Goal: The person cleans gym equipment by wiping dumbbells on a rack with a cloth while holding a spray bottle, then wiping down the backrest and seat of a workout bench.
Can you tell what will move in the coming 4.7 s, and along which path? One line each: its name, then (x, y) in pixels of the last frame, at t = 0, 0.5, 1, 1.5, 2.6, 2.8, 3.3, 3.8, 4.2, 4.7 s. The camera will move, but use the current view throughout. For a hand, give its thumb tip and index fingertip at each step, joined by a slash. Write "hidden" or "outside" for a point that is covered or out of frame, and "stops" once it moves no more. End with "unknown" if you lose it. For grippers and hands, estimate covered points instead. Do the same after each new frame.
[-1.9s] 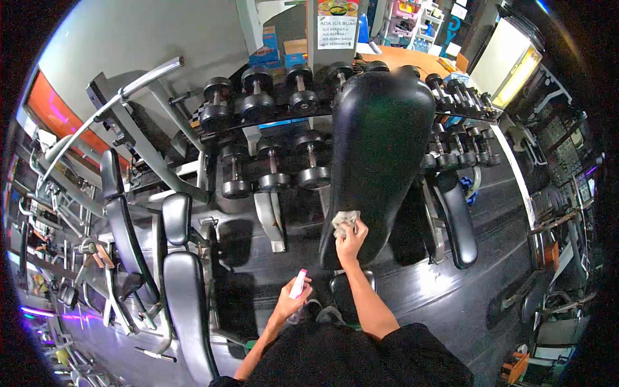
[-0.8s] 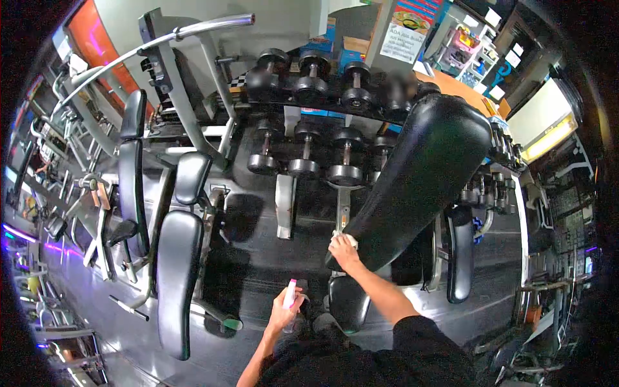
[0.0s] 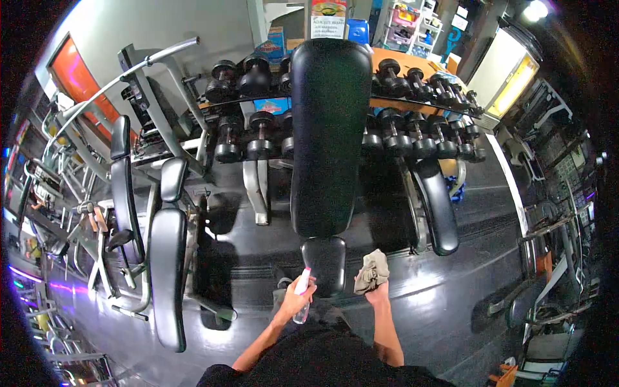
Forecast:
beige cleaning cloth: (371, 271) (372, 269) (357, 182) (330, 202) (370, 178) (356, 129) (358, 211) (360, 177) (353, 166) (335, 215)
spray bottle with pink and white nozzle: (302, 288) (301, 288) (318, 282) (337, 281) (337, 276) (338, 272) (334, 273) (332, 278) (325, 278) (317, 283)
left hand: (315, 283)/(314, 277) (316, 283)/(314, 276) (331, 278)/(329, 273) (348, 278)/(345, 272) (346, 273)/(345, 267) (348, 268)/(346, 262) (344, 269)/(343, 264) (341, 273)/(338, 268) (334, 272)/(332, 268) (326, 278)/(325, 274)
right hand: (381, 266)/(371, 260) (389, 262)/(376, 255) (353, 187)/(358, 180) (328, 206)/(323, 201) (370, 184)/(376, 172) (360, 143)/(364, 129) (358, 209)/(363, 199) (357, 179)/(365, 169) (351, 176)/(355, 163) (343, 221)/(337, 208)

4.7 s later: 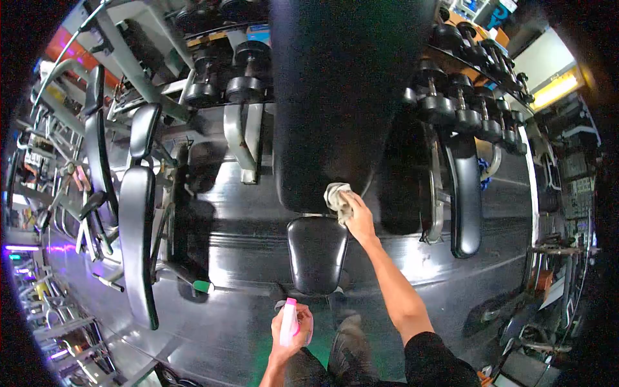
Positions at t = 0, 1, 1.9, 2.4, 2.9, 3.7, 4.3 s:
beige cleaning cloth: (339, 199) (295, 209) (278, 185) (297, 212) (332, 215) (386, 153) (365, 140)
spray bottle with pink and white nozzle: (290, 323) (263, 337) (254, 326) (264, 324) (272, 316) (264, 321) (263, 319)
left hand: (306, 316)/(306, 309) (278, 329)/(275, 321) (266, 320)/(263, 313) (276, 316)/(273, 309) (286, 310)/(282, 305) (277, 314)/(272, 308) (278, 314)/(275, 310)
right hand: (348, 209)/(342, 189) (299, 213)/(286, 202) (279, 195)/(269, 190) (298, 219)/(289, 214) (336, 220)/(324, 214) (392, 167)/(381, 162) (374, 155)/(368, 135)

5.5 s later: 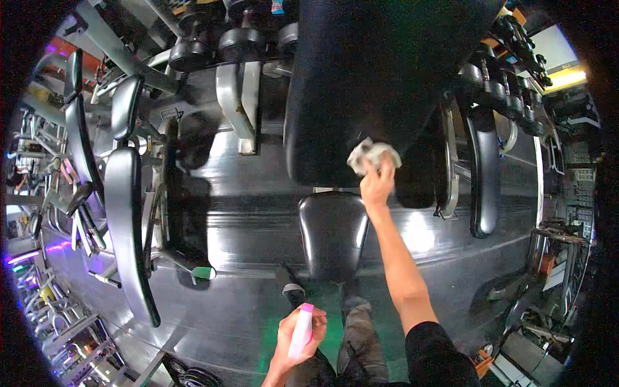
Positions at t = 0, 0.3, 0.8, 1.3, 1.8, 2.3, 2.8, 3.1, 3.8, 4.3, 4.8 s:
beige cleaning cloth: (372, 157) (350, 193) (371, 117) (328, 194) (342, 111) (310, 169) (316, 181) (363, 184) (371, 228) (375, 201) (325, 197)
spray bottle with pink and white nozzle: (302, 332) (285, 344) (279, 337) (281, 336) (276, 333) (276, 332) (280, 330) (285, 331) (306, 305) (316, 304) (305, 311)
left hand: (323, 322)/(322, 312) (306, 334)/(304, 324) (300, 330)/(298, 322) (300, 330)/(299, 322) (296, 328)/(293, 318) (294, 325)/(292, 316) (298, 324)/(297, 316) (302, 323)/(301, 316) (320, 306)/(314, 296) (330, 303)/(324, 296) (318, 309)/(313, 303)
right hand: (371, 166)/(362, 155) (363, 200)/(352, 187) (367, 135)/(352, 120) (330, 197)/(323, 185) (344, 137)/(335, 121) (304, 178)/(298, 172) (320, 195)/(313, 187) (367, 194)/(361, 188) (382, 227)/(380, 219) (371, 213)/(375, 202) (319, 202)/(316, 191)

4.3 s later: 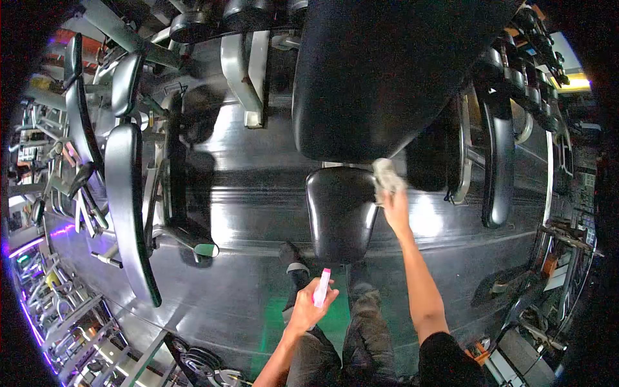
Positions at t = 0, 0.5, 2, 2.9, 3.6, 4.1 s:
beige cleaning cloth: (388, 180) (335, 172) (362, 252) (311, 197) (381, 176) (343, 258)
spray bottle with pink and white nozzle: (321, 289) (309, 296) (292, 307) (280, 317) (288, 311) (297, 306)
left hand: (336, 289)/(330, 280) (323, 294)/(318, 287) (307, 301)/(304, 293) (293, 306)/(288, 301) (302, 302)/(295, 295) (309, 298)/(306, 291)
right hand: (384, 192)/(388, 180) (328, 177)/(326, 165) (362, 260)/(367, 249) (301, 206)/(300, 196) (387, 189)/(375, 177) (345, 269)/(343, 247)

